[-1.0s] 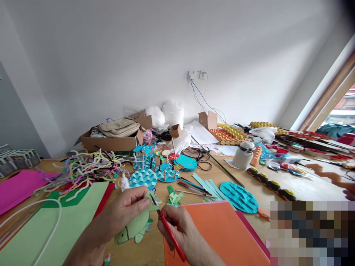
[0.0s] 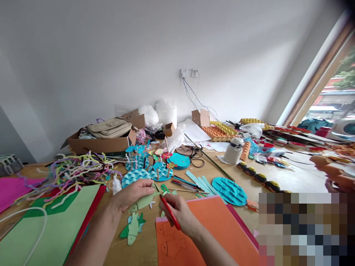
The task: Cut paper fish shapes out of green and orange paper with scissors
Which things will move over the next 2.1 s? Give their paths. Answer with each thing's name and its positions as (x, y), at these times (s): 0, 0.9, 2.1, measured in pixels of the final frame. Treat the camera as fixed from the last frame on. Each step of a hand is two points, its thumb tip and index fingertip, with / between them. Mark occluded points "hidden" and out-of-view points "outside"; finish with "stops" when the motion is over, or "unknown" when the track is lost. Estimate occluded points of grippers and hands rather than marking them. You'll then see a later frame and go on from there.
red-handled scissors: (168, 208) (174, 203) (178, 197)
light green paper fish with drawn outline: (143, 202) hidden (164, 206)
right hand: (157, 201)/(165, 211) (166, 192)/(169, 206) (170, 189)/(170, 188)

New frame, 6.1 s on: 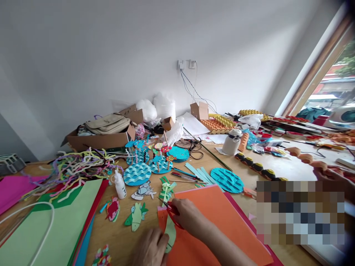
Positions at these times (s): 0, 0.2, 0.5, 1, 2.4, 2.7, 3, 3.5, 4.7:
red-handled scissors: (171, 211) (168, 210) (167, 213) (182, 202) (163, 193) (156, 218) stops
light green paper fish with drawn outline: (170, 233) (170, 233) (170, 233) (167, 213) (119, 167) (111, 167) (114, 168) (114, 170) (116, 171)
left hand: (155, 256)/(168, 239) (154, 252)/(167, 241) (152, 248)/(167, 240) (146, 221)/(150, 225) (134, 178)/(134, 182) (129, 178)/(130, 181) (132, 180)/(133, 183) (132, 181)/(133, 185) (135, 182)/(135, 186)
right hand: (177, 216)/(173, 213) (173, 217)/(168, 210) (174, 219)/(167, 214) (182, 205)/(180, 203) (147, 186)/(152, 194) (147, 216)/(158, 224) (141, 216)/(152, 227) (140, 215)/(151, 226) (145, 213)/(156, 225)

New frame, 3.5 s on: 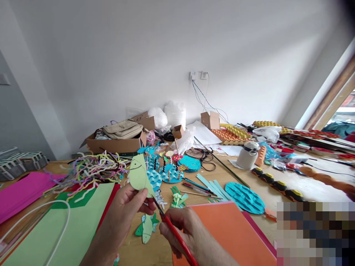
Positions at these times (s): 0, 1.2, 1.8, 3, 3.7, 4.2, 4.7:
light green paper fish with drawn outline: (140, 177) (142, 178) (144, 179) (149, 182) (150, 184) stops
left hand: (152, 189)/(151, 193) (154, 190)/(153, 195) (157, 190)/(156, 196) (156, 192)/(157, 194) (157, 194)/(156, 200) (157, 193)/(155, 199) (157, 194)/(156, 203)
right hand: (158, 227)/(169, 241) (162, 225)/(174, 240) (162, 228)/(177, 240) (163, 231)/(180, 243) (163, 230)/(177, 242) stops

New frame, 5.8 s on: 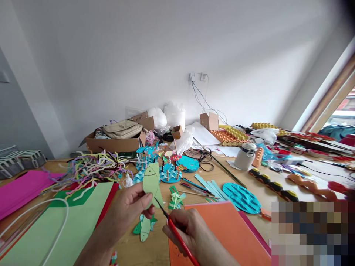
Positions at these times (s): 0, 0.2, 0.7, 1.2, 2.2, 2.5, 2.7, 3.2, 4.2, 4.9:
red-handled scissors: (176, 233) (177, 233) (175, 230) (174, 225) stops
left hand: (157, 194)/(156, 201) (157, 193)/(156, 201) (157, 189)/(153, 194) (158, 190)/(150, 199) (156, 188)/(149, 204) (157, 188)/(151, 203) (157, 189)/(152, 204) (157, 191)/(150, 207) (158, 191)/(152, 205) (159, 191)/(153, 206)
right hand: (163, 226)/(176, 238) (163, 227)/(177, 239) (157, 224)/(169, 237) (163, 215)/(161, 238) (165, 214)/(162, 237) (164, 213)/(160, 232) (164, 212)/(159, 231) (165, 213)/(163, 233) (163, 212)/(164, 232) (158, 210)/(163, 230)

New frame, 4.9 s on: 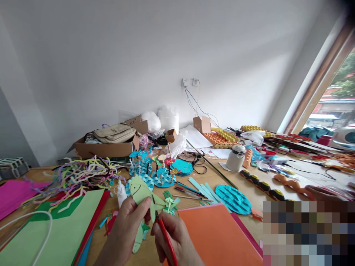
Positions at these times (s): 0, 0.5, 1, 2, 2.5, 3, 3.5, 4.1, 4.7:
light green paper fish with drawn outline: (144, 195) (145, 194) (144, 197) (143, 198) (144, 199) (144, 198) (145, 201) stops
left hand: (151, 197)/(144, 214) (151, 196)/(144, 213) (150, 196)/(144, 210) (149, 196)/(144, 210) (151, 197)/(145, 209) (150, 196)/(147, 208) stops

